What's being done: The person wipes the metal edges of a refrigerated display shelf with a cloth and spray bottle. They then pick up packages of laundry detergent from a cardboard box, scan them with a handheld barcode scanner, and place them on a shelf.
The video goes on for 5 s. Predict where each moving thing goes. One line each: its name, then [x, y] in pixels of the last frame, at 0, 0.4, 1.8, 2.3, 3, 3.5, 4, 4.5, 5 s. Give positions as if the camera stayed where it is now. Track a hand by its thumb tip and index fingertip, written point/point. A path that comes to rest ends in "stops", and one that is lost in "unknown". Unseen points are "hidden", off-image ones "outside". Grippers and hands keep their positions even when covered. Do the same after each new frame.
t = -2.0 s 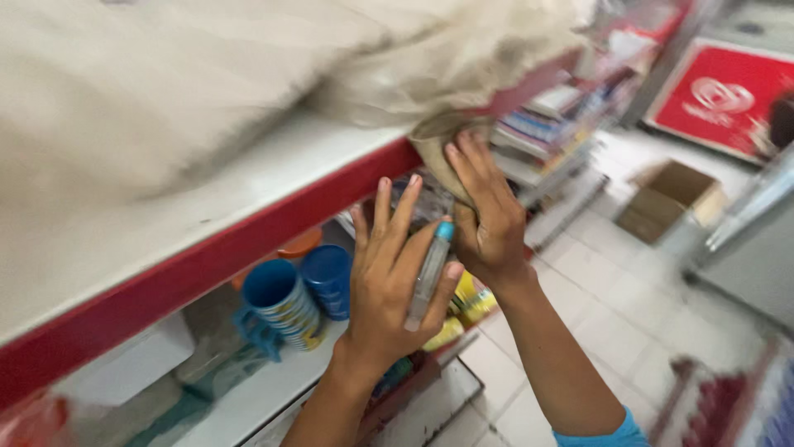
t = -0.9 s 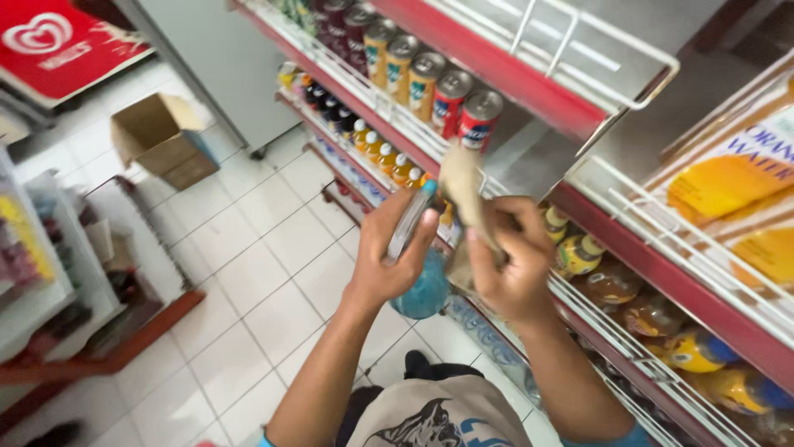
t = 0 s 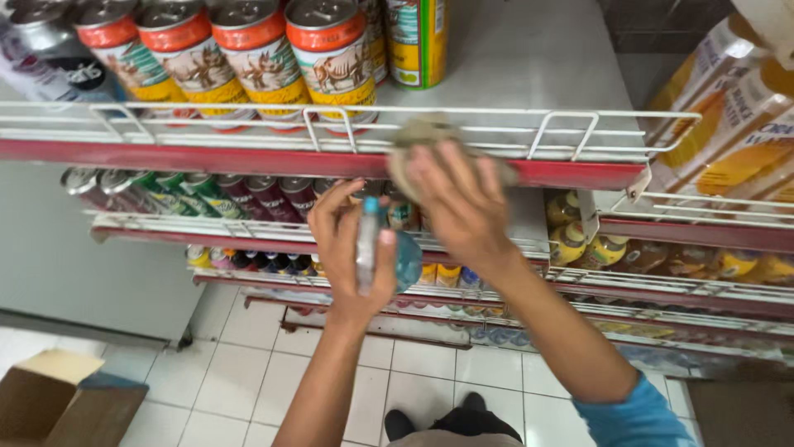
blue spray bottle: [395, 255] [410, 239] [177, 230] [132, 233] [130, 241] [5, 228] outside [46, 235] [184, 249]
beige cleaning cloth: [437, 155] [490, 163] [253, 141] [105, 127] [126, 129] outside outside outside [203, 144]
left hand: [389, 226]/[381, 201] [423, 222]/[411, 198] [154, 216]/[188, 191] [84, 215]/[119, 183] [93, 204]/[117, 177] outside outside outside/[27, 181] [169, 208]/[185, 179]
right hand: [433, 193]/[428, 162] [463, 188]/[461, 150] [248, 178]/[229, 146] [118, 181]/[70, 144] [143, 180]/[97, 144] outside outside [18, 174]/outside [216, 183]/[165, 154]

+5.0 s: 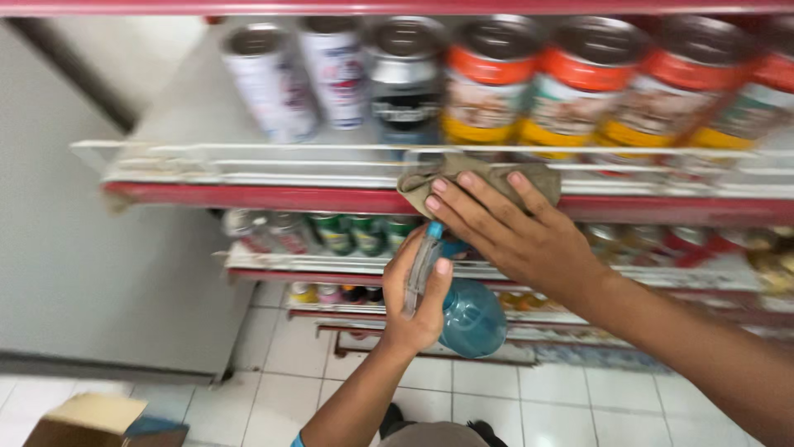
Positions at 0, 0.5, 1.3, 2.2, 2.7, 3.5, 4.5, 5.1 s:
blue spray bottle: [462, 308] [738, 338] [646, 360] [603, 325] [604, 327] [587, 333] [518, 325] [493, 329]
beige cleaning cloth: [474, 184] outside [777, 332] [668, 289] [708, 297] [624, 289] [586, 288] [571, 288]
left hand: [445, 261]/[439, 223] outside [685, 326]/[669, 323] [617, 322]/[614, 300] [620, 323]/[613, 302] [605, 334]/[599, 313] [537, 322]/[533, 303] [514, 323]/[507, 304]
right hand: [475, 227]/[434, 197] outside [750, 347]/[788, 329] [631, 306]/[660, 287] [667, 309]/[695, 290] [593, 314]/[611, 287] [556, 308]/[575, 283] [546, 312]/[557, 288]

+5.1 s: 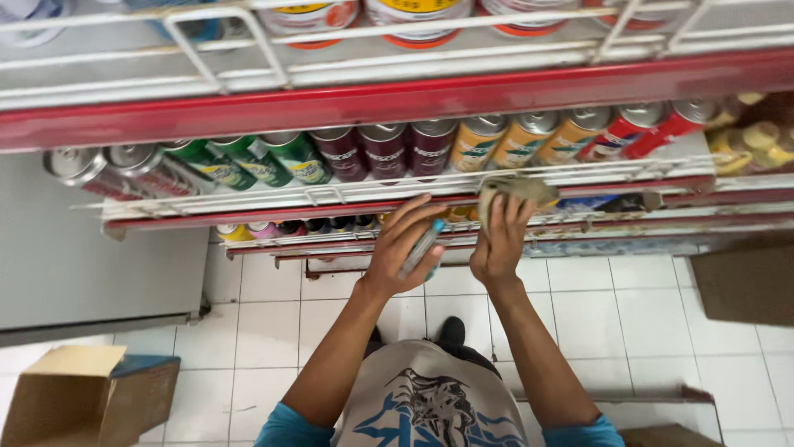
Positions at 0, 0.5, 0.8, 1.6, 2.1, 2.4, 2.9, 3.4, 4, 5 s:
blue spray bottle: [423, 253] [356, 268] [315, 283] [211, 290] [213, 294] [177, 288] [274, 282] [417, 282] [494, 292] [493, 249]
beige cleaning cloth: [515, 195] [390, 204] [316, 205] [188, 214] [197, 217] [129, 215] [219, 210] [436, 193] [630, 245] [509, 248]
left hand: [445, 246]/[439, 224] [359, 256]/[348, 233] [297, 261]/[292, 238] [182, 262]/[169, 246] [191, 262]/[185, 243] [133, 263]/[135, 244] [236, 253]/[233, 238] [419, 248]/[419, 221] [536, 258]/[527, 256] [507, 250]/[502, 232]
right hand: [489, 224]/[499, 197] [382, 236]/[370, 209] [317, 240]/[290, 214] [201, 246]/[159, 224] [218, 245]/[172, 227] [161, 245]/[109, 230] [253, 238]/[201, 225] [448, 224]/[430, 205] [609, 269]/[633, 254] [522, 256]/[521, 241]

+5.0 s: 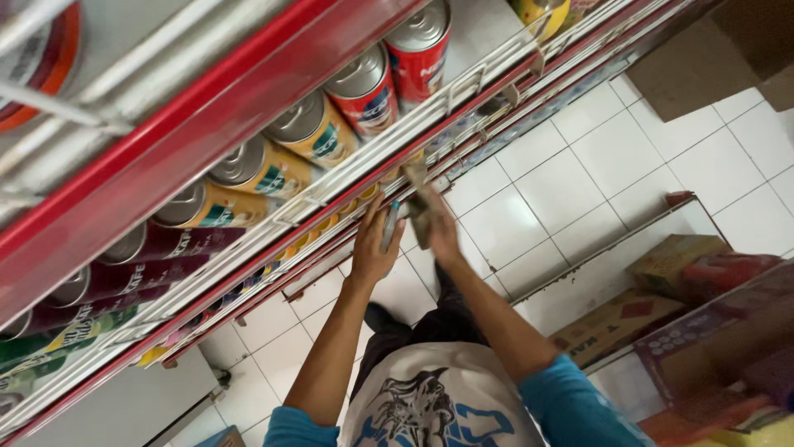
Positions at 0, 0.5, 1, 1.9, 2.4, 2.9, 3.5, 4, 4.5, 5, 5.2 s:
blue spray bottle: [391, 227] [350, 272] [329, 298] [307, 327] [283, 347] [282, 346] [309, 329] [255, 367] [213, 388] [233, 381] [253, 375]
beige cleaning cloth: [419, 202] [413, 178] [425, 203] [366, 217] [292, 265] [302, 267] [293, 276] [228, 323] [176, 359] [197, 341] [210, 336]
left hand: [403, 222]/[392, 203] [364, 261]/[354, 243] [344, 283]/[335, 266] [317, 299]/[309, 281] [281, 313]/[274, 291] [264, 307]/[265, 296] [300, 290]/[291, 282] [223, 343]/[226, 332] [173, 381]/[174, 369] [199, 362]/[201, 350] [223, 351]/[223, 337]
right hand: [433, 206]/[429, 186] [392, 204]/[401, 182] [415, 215]/[432, 192] [356, 239]/[359, 217] [304, 295]/[287, 282] [313, 299]/[290, 275] [310, 290]/[281, 281] [250, 324]/[217, 325] [203, 360]/[179, 364] [229, 346]/[208, 340] [249, 339]/[230, 330]

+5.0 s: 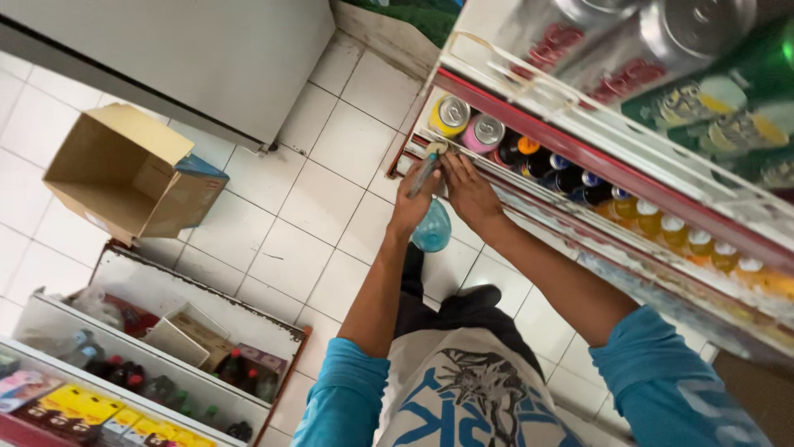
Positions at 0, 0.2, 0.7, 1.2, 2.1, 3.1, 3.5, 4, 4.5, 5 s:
blue spray bottle: [429, 216] [446, 232] [542, 269] [675, 413] outside outside outside outside outside outside
beige cleaning cloth: [439, 154] [456, 167] [615, 251] outside outside outside outside outside outside outside
left hand: [437, 175]/[438, 166] [465, 194]/[466, 181] [600, 253]/[604, 242] outside/[783, 445] outside outside outside outside outside outside
right hand: [453, 190]/[445, 165] [475, 208]/[473, 183] [594, 291]/[605, 269] outside/[781, 445] outside outside outside outside outside outside

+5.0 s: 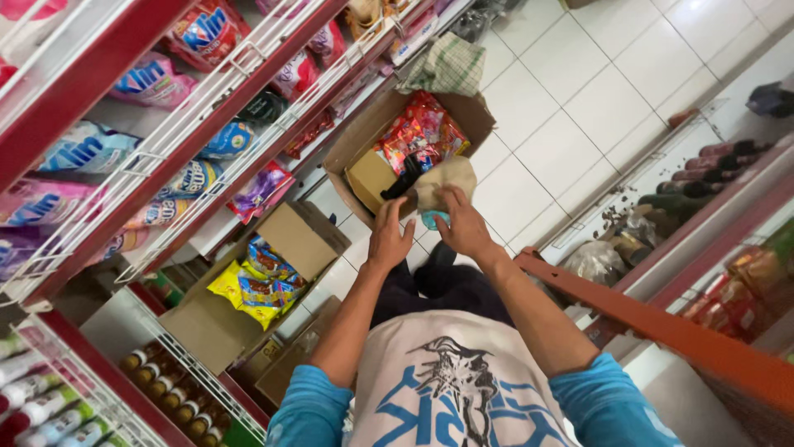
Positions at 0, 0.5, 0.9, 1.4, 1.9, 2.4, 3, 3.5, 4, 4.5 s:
green checkered cloth: [447, 66] [447, 66] [447, 66] [447, 66] [448, 55] [448, 32] [392, 66] [486, 60] [447, 95] [477, 119]
orange Daia detergent packet: [422, 132] [422, 132] [422, 132] [412, 132] [431, 115] [425, 102] [446, 87] [451, 118] [473, 141] [459, 178]
left hand: [413, 220]/[403, 195] [444, 167]/[437, 168] [455, 141]/[444, 142] [428, 158]/[400, 162] [433, 127]/[424, 123] [435, 114]/[430, 110] [464, 110]/[453, 96] [462, 131]/[436, 134] [481, 157]/[472, 127] [459, 196]/[453, 168]
right hand: [435, 220]/[435, 194] [459, 153]/[459, 147] [459, 147]/[446, 132] [425, 121]/[423, 113] [450, 51]/[445, 42] [459, 9]/outside [447, 69]/[406, 44] [495, 59]/[469, 52] [525, 110]/[498, 112] [507, 93]/[497, 94]

